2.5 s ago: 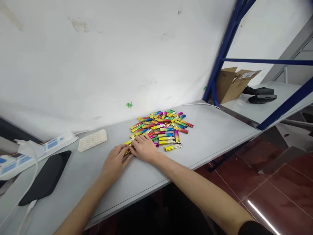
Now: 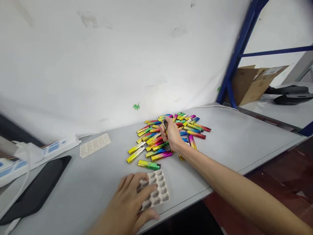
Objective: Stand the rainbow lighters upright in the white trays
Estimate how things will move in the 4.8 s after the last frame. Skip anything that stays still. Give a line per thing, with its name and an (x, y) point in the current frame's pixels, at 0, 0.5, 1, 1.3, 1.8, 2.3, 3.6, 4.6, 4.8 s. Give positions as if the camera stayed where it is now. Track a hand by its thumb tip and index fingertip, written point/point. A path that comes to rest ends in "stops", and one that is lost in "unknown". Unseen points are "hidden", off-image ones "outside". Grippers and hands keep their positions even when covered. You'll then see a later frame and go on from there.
white slotted tray: (153, 190) (150, 180) stops
silver and gold lighter: (165, 127) (165, 129) (165, 130) (140, 144) (133, 165) stops
green and gold lighter: (149, 165) (149, 165) (149, 165) (149, 165) hidden hidden (160, 134) (161, 136) (160, 137)
silver and gold lighter: (136, 148) (136, 148) (136, 148) (136, 148) hidden hidden (131, 150) (127, 149) (122, 144)
left hand: (155, 208)/(156, 190) (153, 166)/(150, 163) (135, 148)/(135, 149) (134, 148)/(133, 146) (134, 157)/(140, 155) (137, 164)/(138, 164) (135, 153)/(136, 149) (128, 153)/(129, 149) (124, 150)/(123, 145)

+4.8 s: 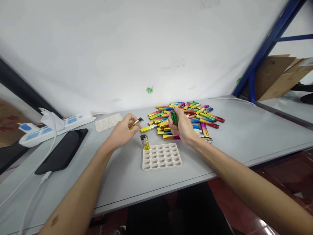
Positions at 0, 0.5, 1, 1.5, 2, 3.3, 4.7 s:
green and gold lighter: (174, 119) (158, 133) (154, 138) (152, 141) stops
silver and gold lighter: (135, 123) (136, 123) (136, 123) (136, 123) (153, 123) (172, 120) (160, 140)
silver and gold lighter: (149, 128) (149, 128) (149, 128) (149, 128) hidden (140, 127) (145, 128)
left hand: (138, 128)/(136, 123) (140, 118)/(139, 130) (141, 123)/(140, 132) (139, 126)/(139, 123) (152, 128)/(152, 125) (145, 127)/(144, 124) (143, 136)/(144, 136)
right hand: (173, 107)/(172, 123) (153, 133)/(158, 133) (148, 142)/(155, 134) (151, 132)/(155, 138) (156, 122)/(158, 120) (170, 110)/(175, 126) (162, 142)/(163, 138)

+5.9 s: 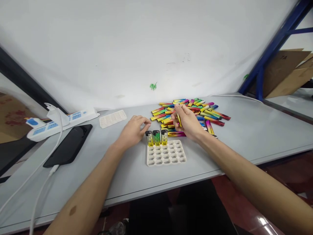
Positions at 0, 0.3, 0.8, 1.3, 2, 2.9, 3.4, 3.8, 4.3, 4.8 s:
silver and gold lighter: (179, 117) (178, 115) (179, 115) (171, 122) (169, 134) (171, 137) stops
red and gold lighter: (158, 117) (158, 117) (158, 117) (149, 122) (144, 126) (154, 122) (182, 113) (184, 114) (184, 113) (181, 115)
left hand: (149, 124)/(150, 127) (150, 125)/(150, 127) (151, 124)/(156, 120) (150, 124)/(149, 123) (147, 128)/(146, 127) (158, 125)/(156, 122) (152, 123)/(152, 121) (151, 125)/(151, 125) stops
right hand: (173, 102)/(176, 111) (177, 102)/(181, 118) (177, 103)/(182, 118) (167, 110)/(170, 120) (167, 129)/(170, 128) (160, 126)/(158, 121) (182, 98)/(184, 106) (181, 97)/(184, 108) (183, 98)/(184, 115) (179, 103)/(177, 118)

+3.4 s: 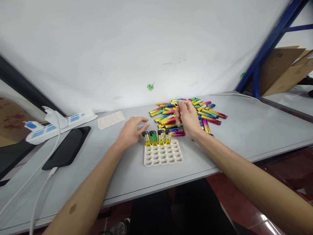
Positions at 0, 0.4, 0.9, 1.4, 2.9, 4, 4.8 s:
white slotted tray: (162, 153) (162, 153) (162, 153) (162, 153) (153, 148) stops
red and gold lighter: (178, 114) (179, 114) (179, 113) (176, 115) (165, 132) stops
magenta and gold lighter: (176, 134) (176, 134) (176, 134) (176, 134) hidden (174, 114) (182, 113)
left hand: (149, 124)/(149, 122) (148, 126)/(149, 125) (149, 126)/(149, 126) (149, 126)/(150, 126) (153, 143)/(153, 136) (136, 114)/(138, 117) (134, 134)/(139, 125)
right hand: (178, 99)/(180, 106) (176, 98)/(180, 108) (179, 99)/(180, 116) (175, 103)/(173, 119) (163, 125)/(171, 132) (171, 111)/(174, 113) (178, 103)/(176, 110)

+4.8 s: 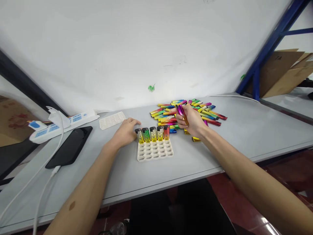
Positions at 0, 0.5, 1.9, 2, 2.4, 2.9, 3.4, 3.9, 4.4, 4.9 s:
magenta and gold lighter: (182, 114) (184, 112) (181, 114) (159, 125) (138, 142) (140, 139) stops
red and gold lighter: hidden hidden hidden hidden hidden hidden (171, 122) (170, 117) (175, 118) (180, 119)
left hand: (135, 134)/(140, 126) (135, 135)/(141, 125) (137, 134)/(141, 126) (138, 133)/(142, 127) (139, 134)/(141, 131) (140, 133)/(142, 128) (144, 129)/(142, 126) (144, 128)/(142, 126) (143, 129)/(142, 126) (142, 131)/(142, 126)
right hand: (179, 104)/(177, 111) (181, 99)/(185, 116) (174, 105)/(177, 110) (154, 120)/(159, 115) (136, 143)/(138, 137) (136, 126)/(142, 126) (170, 123)/(169, 121) (173, 118)/(172, 119) (174, 104)/(174, 110) (173, 106)/(171, 111)

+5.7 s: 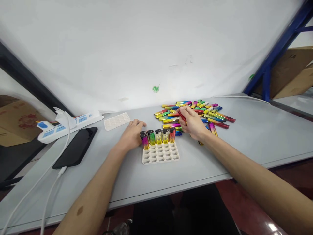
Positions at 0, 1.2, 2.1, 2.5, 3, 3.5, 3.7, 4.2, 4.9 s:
red and gold lighter: (182, 117) (180, 120) (182, 118) (184, 114) (186, 114) (185, 115) (184, 116) (180, 116) (176, 121)
left hand: (144, 136)/(146, 127) (143, 138)/(147, 127) (145, 137)/(146, 127) (146, 135)/(146, 127) (148, 133)/(146, 127) (148, 132)/(146, 127) (148, 131)/(146, 127) (146, 133)/(146, 127) (142, 138)/(146, 128)
right hand: (179, 107)/(179, 112) (180, 105)/(175, 118) (182, 103)/(176, 113) (184, 102)/(184, 120) (185, 103)/(187, 119) (185, 107)/(186, 121) (183, 105)/(185, 122) (173, 113)/(177, 118) (170, 116)/(175, 118)

